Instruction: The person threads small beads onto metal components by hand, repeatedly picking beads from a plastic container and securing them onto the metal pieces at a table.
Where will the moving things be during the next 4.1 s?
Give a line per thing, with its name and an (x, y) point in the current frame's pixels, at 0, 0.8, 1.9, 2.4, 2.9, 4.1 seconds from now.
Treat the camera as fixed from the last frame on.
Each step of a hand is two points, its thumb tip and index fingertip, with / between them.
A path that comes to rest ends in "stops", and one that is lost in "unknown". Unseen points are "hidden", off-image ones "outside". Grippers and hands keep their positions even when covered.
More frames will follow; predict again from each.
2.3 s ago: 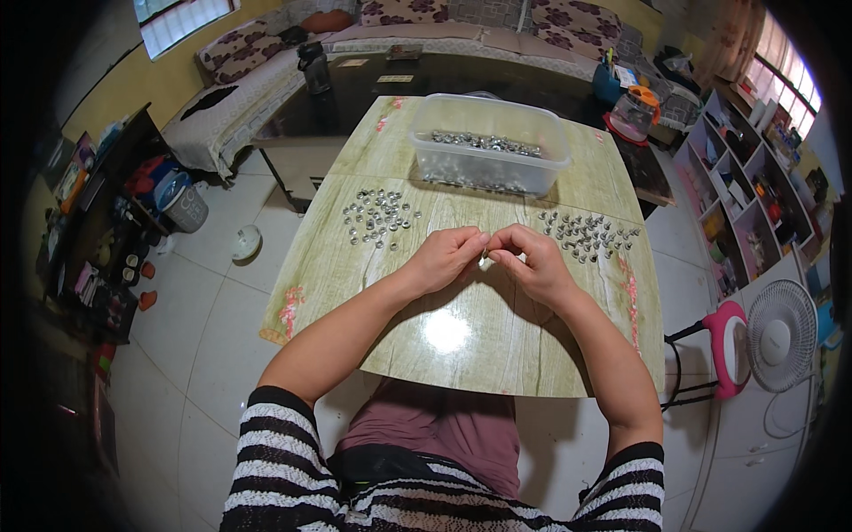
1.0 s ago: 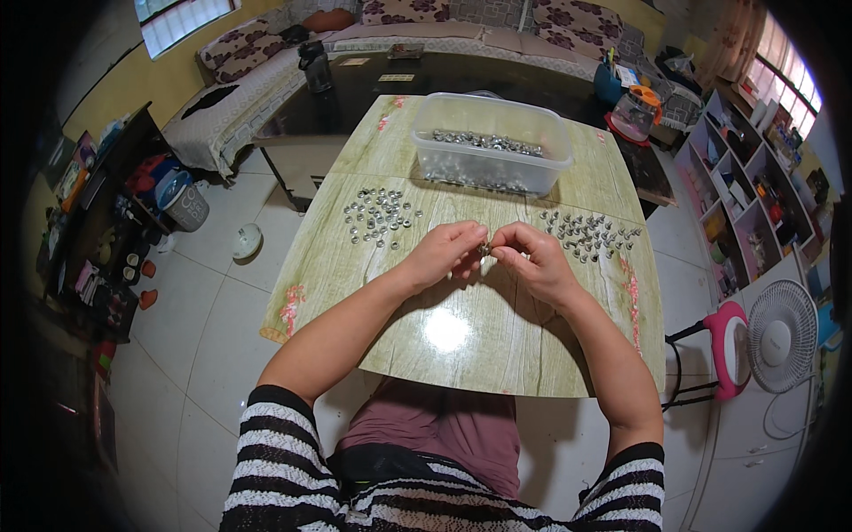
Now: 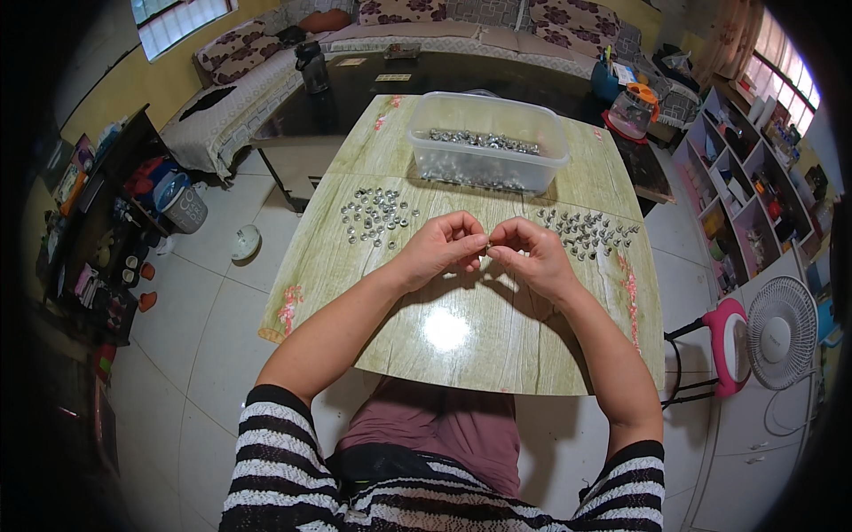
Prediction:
left hand: (483, 237)/(479, 239) (486, 248)/(487, 241) (482, 233)/(481, 251) (483, 234)/(482, 252) (479, 232)/(479, 257) (457, 203)/(460, 221)

